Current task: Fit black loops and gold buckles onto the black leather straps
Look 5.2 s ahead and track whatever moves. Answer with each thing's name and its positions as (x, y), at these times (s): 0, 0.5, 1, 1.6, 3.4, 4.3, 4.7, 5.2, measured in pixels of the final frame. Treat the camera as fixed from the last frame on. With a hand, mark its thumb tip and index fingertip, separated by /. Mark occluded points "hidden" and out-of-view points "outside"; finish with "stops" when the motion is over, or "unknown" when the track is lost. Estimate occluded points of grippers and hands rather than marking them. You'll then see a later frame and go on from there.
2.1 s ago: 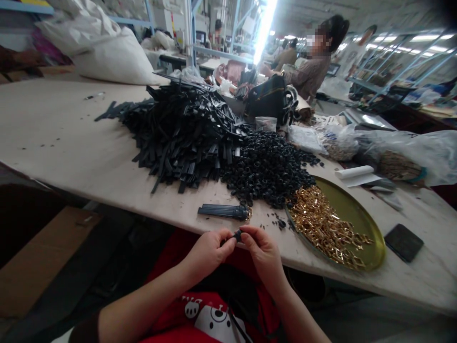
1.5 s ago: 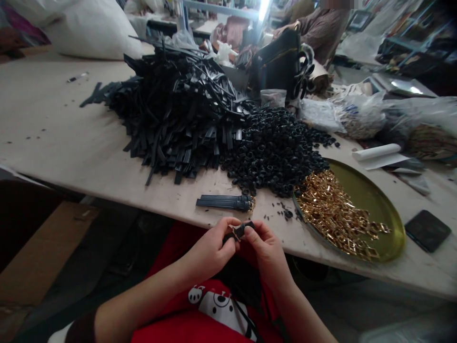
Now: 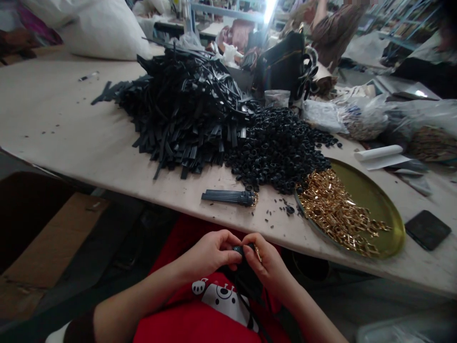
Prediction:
black leather strap with gold buckle: (240, 250) (244, 240) (245, 234) (248, 237) hidden hidden hidden hidden
black leather strap: hidden hidden hidden hidden (160, 134) (239, 252) (240, 241) (249, 194)
left hand: (242, 258)/(243, 251) (240, 245)/(240, 250) (245, 239)/(240, 250) (250, 240)/(240, 249) (164, 136)/(160, 137) (258, 237)/(264, 237) (252, 215)/(264, 226) (219, 179)/(236, 184)
right hand: (245, 249)/(242, 250) (247, 242)/(240, 235) (250, 235)/(243, 224) (249, 235)/(242, 220) (242, 207)/(239, 202) (268, 210)/(268, 218) (270, 204)/(270, 212) (266, 221)/(266, 227)

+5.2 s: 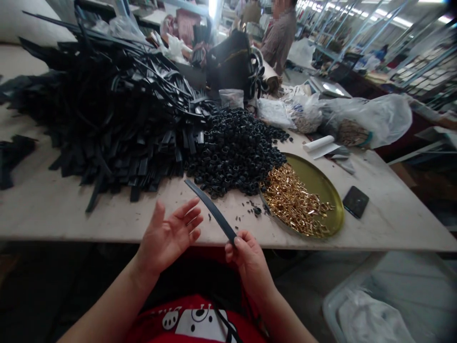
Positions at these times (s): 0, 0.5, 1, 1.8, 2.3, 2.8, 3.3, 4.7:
black leather strap: (213, 210) (211, 238) (218, 235) (218, 233) (216, 252) (220, 245) (223, 231) (203, 250)
small black loop: hidden hidden (252, 211) (235, 216) (227, 241) (224, 242) hidden hidden
left hand: (173, 202)/(196, 202) (205, 221)/(217, 222) (219, 238)/(222, 246) (217, 238)/(221, 246) (216, 254)/(213, 267) (220, 248)/(219, 245) (222, 231)/(219, 244) (212, 259)/(212, 261)
right hand: (233, 238)/(235, 243) (220, 272)/(219, 279) (255, 212)/(256, 213) (240, 217)/(240, 215) (232, 240)/(228, 234) (222, 250)/(222, 235) (271, 205)/(271, 207) (216, 276)/(215, 285)

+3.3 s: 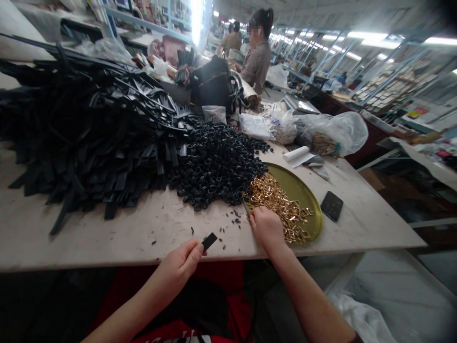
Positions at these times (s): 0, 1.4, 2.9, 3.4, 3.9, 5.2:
black leather strap: (204, 246) (182, 268) (194, 282) (195, 282) (194, 286) (198, 257)
gold buckle: hidden (193, 273) (188, 288) (187, 289) (185, 294) (193, 255)
left hand: (203, 245)/(201, 260) (192, 277)/(193, 280) (192, 289)/(190, 302) (188, 290)/(187, 304) (189, 293)/(185, 305) (198, 261)/(196, 255)
right hand: (254, 215)/(254, 217) (194, 296)/(193, 307) (201, 272)/(198, 277) (189, 288)/(190, 288) (189, 295)/(191, 290) (203, 257)/(202, 260)

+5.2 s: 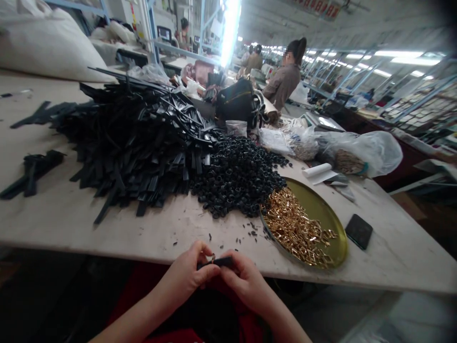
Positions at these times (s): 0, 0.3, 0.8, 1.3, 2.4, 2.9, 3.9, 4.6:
black leather strap: (217, 262) (216, 247) (209, 260) (208, 273) (209, 262) (204, 281) (208, 270) (205, 286)
gold buckle: (213, 259) hidden hidden hidden hidden (205, 267) (229, 259) (226, 281)
small black loop: hidden hidden (249, 217) (220, 258) (217, 258) (211, 270) hidden hidden
left hand: (218, 267)/(214, 260) (220, 250)/(221, 256) (215, 254)/(214, 260) (212, 267)/(211, 275) (212, 262)/(211, 273) (206, 276)/(209, 262) (209, 276)/(212, 272) (207, 289)/(200, 310)
right hand: (223, 263)/(221, 266) (253, 217)/(250, 216) (249, 219)/(247, 221) (221, 257)/(220, 259) (218, 258)/(209, 251) (226, 266)/(214, 276) (216, 261)/(218, 255) (214, 284)/(211, 285)

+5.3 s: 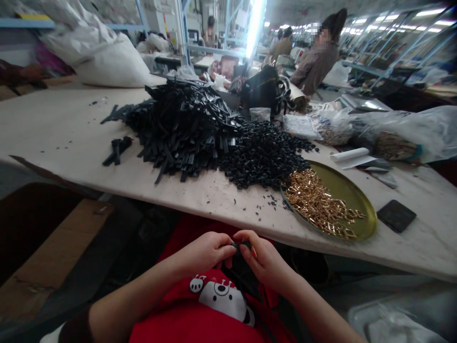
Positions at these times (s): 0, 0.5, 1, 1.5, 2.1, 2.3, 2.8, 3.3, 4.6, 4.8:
black leather strap: (236, 248) (239, 220) (206, 195) stops
black leather strap: hidden hidden (208, 138) (214, 173) (227, 213) (220, 212) (217, 218) (233, 201) (246, 209) (245, 208)
gold buckle: (252, 248) (247, 226) (237, 207) (229, 193) stops
small black loop: hidden hidden hidden hidden hidden hidden (250, 183) (244, 197) hidden hidden
left hand: (235, 251)/(234, 264) (235, 223)/(231, 234) (211, 145)/(207, 143) (211, 174)/(212, 175) (218, 206)/(217, 213) (222, 195)/(224, 203) (229, 196)/(233, 202) (232, 204)/(233, 212) (244, 206)/(244, 214) (246, 206)/(245, 214)
right hand: (242, 248)/(234, 241) (239, 218)/(233, 210) (228, 195)/(227, 191) (239, 188)/(235, 184) (228, 218)/(227, 216) (226, 216)/(223, 219) (249, 182)/(250, 185) (246, 197)/(243, 195) (296, 192)/(295, 196) (295, 191)/(296, 194)

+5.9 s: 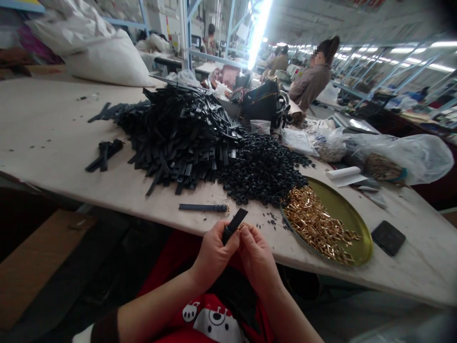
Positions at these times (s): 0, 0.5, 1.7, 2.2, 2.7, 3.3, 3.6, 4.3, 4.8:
black leather strap: (233, 226) (233, 230) (239, 236) (237, 242) (238, 237) (239, 246) (237, 233) (233, 221) (234, 227)
gold buckle: (242, 227) (247, 222) (236, 243) (231, 246) (233, 242) (233, 249) (230, 233) hidden hidden
small black loop: hidden hidden hidden hidden hidden hidden hidden (246, 208) (243, 222)
left hand: (241, 230)/(238, 231) (232, 229)/(231, 241) (238, 242)/(233, 251) (237, 248)/(230, 261) (235, 244)/(232, 255) (238, 254)/(228, 263) (236, 238)/(237, 233) (233, 222)/(234, 227) (235, 228)/(236, 233)
right hand: (243, 229)/(241, 232) (247, 224)/(245, 226) (242, 235)/(239, 242) (238, 246)/(235, 248) (237, 240)/(234, 240) (237, 248)/(239, 250) (245, 224)/(240, 232) (246, 210)/(245, 207) (242, 224)/(246, 230)

